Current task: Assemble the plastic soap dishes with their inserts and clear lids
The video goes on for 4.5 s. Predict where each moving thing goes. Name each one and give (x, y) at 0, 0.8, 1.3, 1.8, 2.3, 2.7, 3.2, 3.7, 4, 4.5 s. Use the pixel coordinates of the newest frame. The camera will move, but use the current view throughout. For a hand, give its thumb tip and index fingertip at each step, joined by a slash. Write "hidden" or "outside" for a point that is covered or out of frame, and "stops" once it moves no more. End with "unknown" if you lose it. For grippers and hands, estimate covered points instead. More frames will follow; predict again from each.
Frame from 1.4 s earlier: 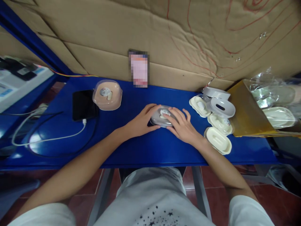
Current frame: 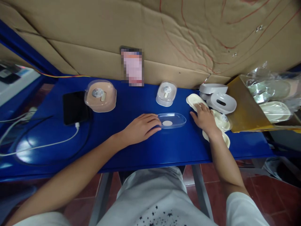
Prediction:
clear lid with sticker: (171, 121) (158, 113) (147, 103) (148, 103) (148, 103) (143, 105) (160, 124) (160, 123) (159, 122) (132, 103)
grey slotted insert: (222, 103) (216, 104) (173, 120) (170, 123) (159, 126) (158, 127) (160, 127) (160, 126) (159, 125) (132, 105)
cream soap dish base: (196, 102) (169, 123) (169, 123) (157, 128) hidden hidden hidden hidden hidden hidden
left hand: (160, 128)/(161, 127) (147, 106)/(147, 104) (139, 104)/(140, 97) (155, 137)/(158, 114) (156, 130)/(160, 112) (143, 116)/(139, 105) (156, 137)/(158, 120) (158, 136)/(163, 116) (157, 135)/(163, 116) (144, 115)/(138, 96)
right hand: (192, 111)/(193, 104) (207, 109)/(208, 101) (168, 131)/(167, 119) (166, 131)/(165, 117) (163, 141)/(152, 134) (173, 128)/(165, 122) (170, 136)/(166, 115) (169, 135)/(165, 117) (168, 133)/(164, 117) (171, 124)/(169, 106)

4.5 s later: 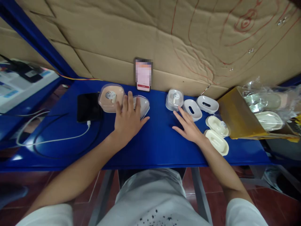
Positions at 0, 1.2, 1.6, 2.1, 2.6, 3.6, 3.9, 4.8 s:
clear lid with sticker: (175, 99) (175, 99) (175, 113) (172, 120) (174, 97) stops
clear lid with sticker: (141, 105) (133, 101) stops
grey slotted insert: (175, 101) (175, 101) (175, 115) (167, 128) (167, 129) (177, 114) stops
grey slotted insert: (141, 107) (133, 103) stops
grey slotted insert: (192, 110) (192, 110) (192, 110) (192, 110) (192, 110) (192, 106) (194, 106) (162, 123)
cream soap dish base: hidden hidden hidden hidden (166, 139) (164, 130) (164, 127) (162, 132)
left hand: (150, 117)/(146, 99) (157, 125)/(168, 115) (156, 125)/(168, 115) (159, 134)/(168, 113) (162, 138)/(166, 130) (156, 138)/(161, 124) (157, 136)/(162, 120) (157, 133)/(160, 109)
right hand: (174, 127)/(174, 110) (171, 124)/(174, 108) (167, 128)/(173, 112) (173, 128)/(173, 121) (170, 136)/(167, 125) (193, 113)/(193, 107) (195, 113)/(195, 110) (170, 133)/(164, 129)

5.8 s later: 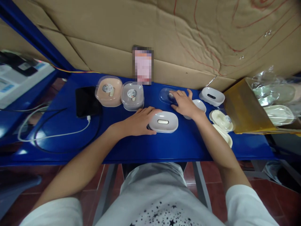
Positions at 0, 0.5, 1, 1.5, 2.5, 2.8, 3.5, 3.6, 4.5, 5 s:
clear lid with sticker: (168, 95) (165, 111) (164, 115) (163, 115) (155, 96) stops
grey slotted insert: (198, 108) (198, 108) (198, 108) (198, 108) (198, 108) (181, 108) (172, 120) (173, 118) (171, 124) (172, 123)
grey slotted insert: (163, 122) (163, 114) (164, 117) (163, 117) (155, 98) stops
cream soap dish base: (224, 136) (224, 136) (224, 136) (224, 136) (224, 136) (224, 136) (198, 133) (188, 130) (173, 133) hidden
left hand: (155, 133)/(162, 112) (158, 127)/(156, 95) (158, 129)/(160, 100) (158, 128)/(160, 101) (153, 110)/(159, 102) (163, 121)/(169, 115) (169, 129)/(169, 127) (169, 127)/(169, 124) (162, 135)/(163, 130) (164, 134)/(166, 128)
right hand: (173, 105)/(170, 92) (172, 121)/(169, 105) (169, 126)/(163, 112) (167, 127)/(162, 111) (176, 113)/(173, 103) (181, 120)/(174, 116) (199, 147)/(195, 136) (191, 144)/(192, 128) (181, 137)/(177, 131) (204, 123)/(210, 113)

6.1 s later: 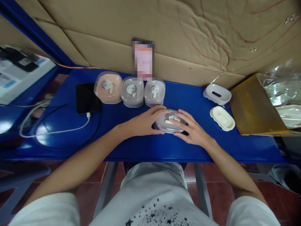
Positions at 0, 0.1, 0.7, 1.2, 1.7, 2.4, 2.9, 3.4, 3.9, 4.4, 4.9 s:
clear lid with sticker: (170, 120) (170, 121) (183, 99) (174, 96) stops
clear lid with sticker: hidden hidden hidden hidden hidden (220, 100) (218, 99) (196, 118) (174, 124) (171, 125) (170, 125)
grey slotted insert: (170, 122) (169, 124) (183, 101) (174, 98) stops
grey slotted insert: (217, 94) (217, 94) (217, 94) (217, 94) (215, 93) (176, 123) (175, 123) (175, 123) (175, 126) (173, 126) (173, 126)
cream soap dish base: (222, 118) (222, 118) (222, 118) (217, 113) (185, 126) hidden hidden hidden hidden hidden hidden
left hand: (163, 133)/(171, 112) (164, 135)/(170, 111) (164, 128)/(172, 111) (163, 128)/(172, 118) (166, 135)/(174, 128) (165, 132)/(174, 123) (164, 130)/(169, 124) (164, 132)/(171, 115) (166, 133)/(174, 114) stops
right hand: (174, 134)/(169, 121) (174, 135)/(168, 122) (183, 110)/(186, 97) (207, 110)/(213, 103) (211, 102)/(212, 94) (182, 136)/(176, 130) (211, 105)/(218, 96) (202, 127)/(205, 115) (180, 135)/(177, 123) (181, 136)/(175, 124) (180, 136)/(175, 127)

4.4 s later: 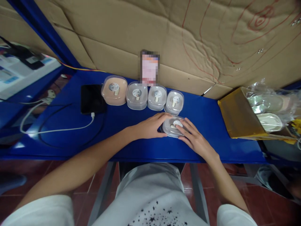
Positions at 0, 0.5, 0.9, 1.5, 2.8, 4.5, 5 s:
peach soap dish with clear lid: (114, 90) (114, 90) (114, 90) (114, 90) (112, 88) hidden (134, 102)
clear lid with sticker: (137, 95) (137, 95) (137, 95) (137, 95) (140, 95) (154, 102) (154, 102)
clear lid with sticker: (175, 126) (174, 126) (175, 125) (192, 109) (192, 105) (199, 103) (209, 103)
grey slotted insert: (137, 97) (137, 97) (137, 97) (137, 97) (140, 98) (154, 105) (154, 105)
grey slotted insert: (175, 127) (175, 128) (176, 127) (192, 111) (190, 108) (198, 105) (198, 106)
left hand: (167, 136)/(174, 118) (168, 136)/(175, 119) (168, 136)/(175, 118) (161, 112)/(164, 107) (143, 94)/(139, 81) unknown
right hand: (180, 138)/(176, 126) (180, 138)/(177, 128) (180, 138)/(178, 126) (196, 113)/(196, 105) (186, 113)/(187, 102) (195, 109)/(199, 101) (201, 107)/(201, 102)

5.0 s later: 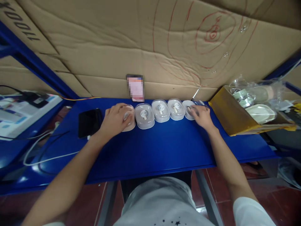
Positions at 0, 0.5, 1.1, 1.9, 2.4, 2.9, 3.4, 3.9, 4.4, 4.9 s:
peach soap dish with clear lid: (127, 118) (127, 117) (127, 117) (127, 118) (127, 117) (127, 118) (128, 119) (136, 125) stops
clear lid with sticker: (161, 110) (161, 110) (161, 110) (161, 110) (176, 109) hidden hidden hidden hidden hidden
clear lid with sticker: (144, 116) (144, 116) (144, 116) (144, 116) (144, 116) (144, 116) (144, 116) (165, 106) (146, 107) (146, 107)
clear lid with sticker: (176, 109) (176, 109) (190, 109) hidden hidden hidden hidden hidden hidden hidden
grey slotted insert: (176, 110) (176, 110) (176, 110) (183, 101) (178, 103) stops
grey slotted insert: (144, 118) (144, 118) (144, 118) (144, 118) (144, 118) (144, 118) (144, 118) (144, 118) (153, 117) hidden
grey slotted insert: (161, 112) (161, 112) (161, 112) (161, 112) (161, 112) (161, 110) (160, 101) stops
grey slotted insert: (190, 110) (201, 104) (203, 106) stops
left hand: (131, 115)/(132, 110) (131, 115)/(133, 110) (132, 115)/(132, 111) (132, 115)/(133, 111) (131, 116)/(134, 111) (132, 117)/(134, 111) (133, 118)/(136, 113) (143, 125)/(150, 119) (145, 128)/(148, 119) (145, 130)/(148, 119)
right hand: (192, 110)/(191, 106) (198, 108)/(200, 104) (186, 110)/(188, 104) (182, 113)/(181, 105) (172, 109)/(170, 101) (160, 119)/(159, 112) (157, 122)/(152, 110) (167, 114)/(165, 105) (152, 127)/(151, 120) (182, 103)/(180, 110)

